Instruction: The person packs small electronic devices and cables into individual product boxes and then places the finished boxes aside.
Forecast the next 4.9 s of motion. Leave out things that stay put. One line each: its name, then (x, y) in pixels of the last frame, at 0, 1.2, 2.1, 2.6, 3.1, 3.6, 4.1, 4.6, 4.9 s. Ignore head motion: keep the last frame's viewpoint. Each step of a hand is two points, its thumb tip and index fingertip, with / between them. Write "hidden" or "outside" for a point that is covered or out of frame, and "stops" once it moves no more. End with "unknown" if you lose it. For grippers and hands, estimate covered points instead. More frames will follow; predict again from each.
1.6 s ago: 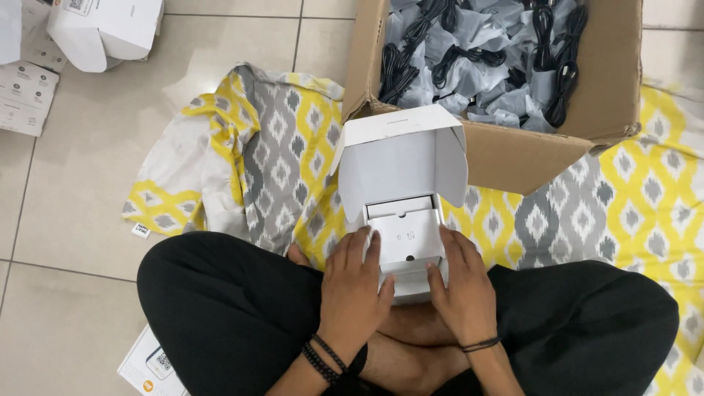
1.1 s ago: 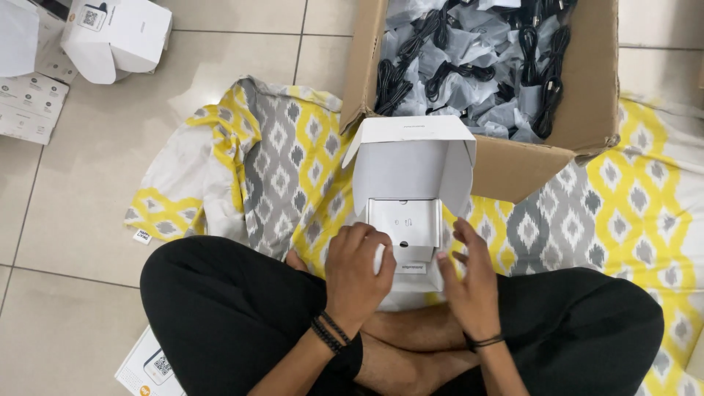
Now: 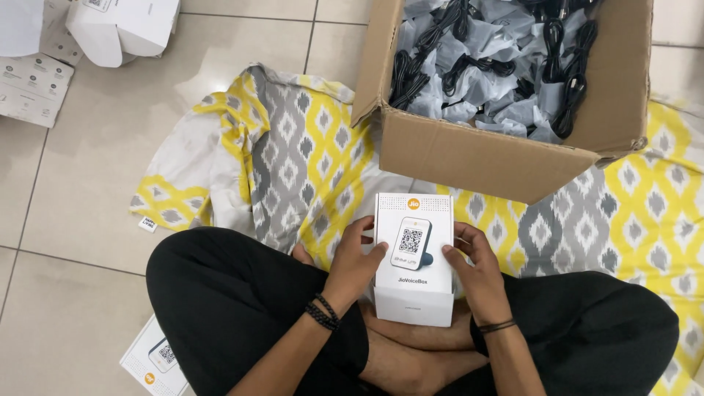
white JioVoiceBox product box: (414, 253) (419, 251) outside outside stops
white JioVoiceBox product box: (154, 359) (154, 359) (154, 359) (154, 359) (154, 359) (174, 335) (117, 235) (427, 224) (445, 232)
left hand: (386, 245)/(374, 219) (365, 262)/(370, 235) outside outside/(687, 384) outside/(165, 375) (205, 366)/(153, 314) (190, 285)/(55, 230) (384, 258)/(461, 220) (400, 253)/(470, 224)
right hand: (446, 247)/(451, 228) (493, 287)/(468, 251) outside (695, 347)/outside (203, 387)/(191, 368) outside/(139, 373) (327, 266)/(315, 236) (458, 250)/(458, 226) (465, 256)/(474, 250)

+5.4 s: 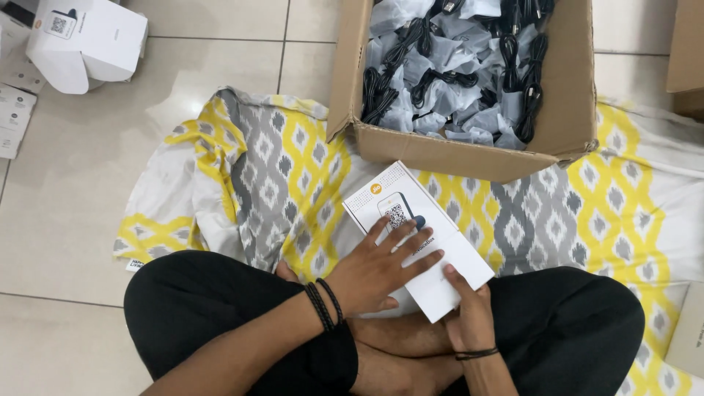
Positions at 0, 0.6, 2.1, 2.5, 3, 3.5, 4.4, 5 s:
white JioVoiceBox product box: (409, 233) (418, 252) (387, 226) (398, 228) (396, 220) (428, 237) stops
white cardboard insert: hidden hidden (387, 263) (393, 255) (517, 242) (532, 249) stops
coiled black cable: (530, 112) (530, 112) (530, 112) (530, 112) (530, 112) (530, 112) (538, 121) (678, 128)
left hand: (396, 299)/(440, 250) (396, 287)/(420, 259) (356, 233)/(345, 201) (353, 230)/(346, 198) (389, 281)/(401, 260) (462, 282)/(456, 269) (542, 112)/(548, 93) (519, 114)/(516, 105)
right hand: (450, 271)/(450, 255) (393, 357)/(406, 285) (396, 256)/(379, 221) (415, 278)/(412, 243) (525, 268)/(551, 231) (531, 224)/(542, 204) (606, 134)/(624, 119) (651, 132)/(628, 136)

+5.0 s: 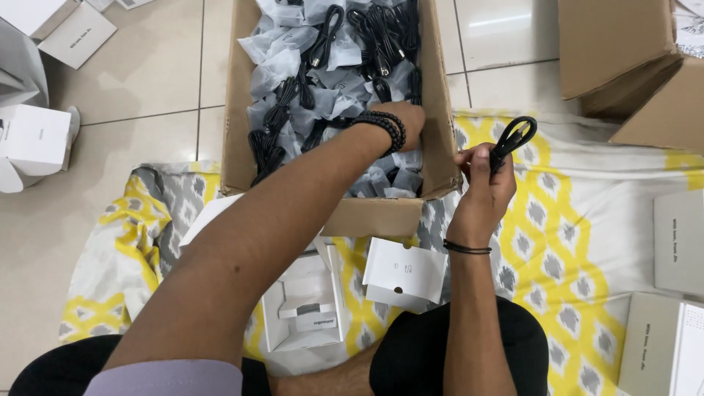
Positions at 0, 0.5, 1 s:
plastic-wrapped power adapter: hidden (419, 143) (316, 332)
left hand: (408, 141)/(409, 132) (417, 153)/(418, 124) (275, 357)/(283, 313)
right hand: (486, 150)/(473, 155) (490, 150)/(472, 155) (362, 316)/(358, 297)

